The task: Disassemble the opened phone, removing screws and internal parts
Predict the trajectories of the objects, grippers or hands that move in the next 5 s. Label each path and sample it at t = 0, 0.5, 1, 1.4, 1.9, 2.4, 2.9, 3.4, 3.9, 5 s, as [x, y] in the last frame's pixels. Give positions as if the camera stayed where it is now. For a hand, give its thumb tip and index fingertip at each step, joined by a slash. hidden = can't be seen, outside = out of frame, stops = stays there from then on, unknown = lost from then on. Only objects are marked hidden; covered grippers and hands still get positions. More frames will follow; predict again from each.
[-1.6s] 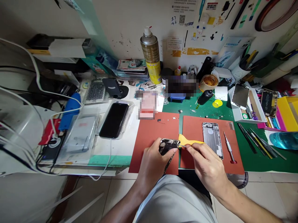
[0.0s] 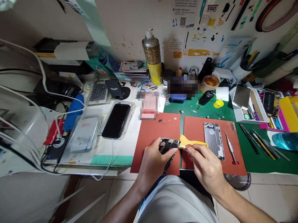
opened phone with exposed battery: [168, 150] [167, 151] [166, 152] [166, 153] [166, 153] [164, 158] [166, 161] [165, 165] [166, 166] [170, 167]
thin metal tweezers: [183, 147] [183, 148] [183, 148] [183, 148] [183, 148] [183, 146] [182, 146] [183, 150] [183, 153] [186, 153]
left hand: [175, 147]/[168, 149] [175, 148]/[168, 148] [175, 146]/[169, 146] [175, 147]/[169, 147] [175, 147]/[169, 146] [163, 132]/[176, 133] [162, 134]/[176, 137] [163, 136]/[175, 139] [164, 138]/[176, 142] [166, 139]/[178, 141]
right hand: [195, 154]/[186, 148] [191, 153]/[185, 146] [189, 152]/[185, 147] [189, 153]/[185, 148] [189, 153]/[186, 149] [188, 149]/[184, 151] [188, 149]/[183, 150] [187, 152]/[183, 154] [186, 154]/[181, 160] [190, 154]/[186, 161]

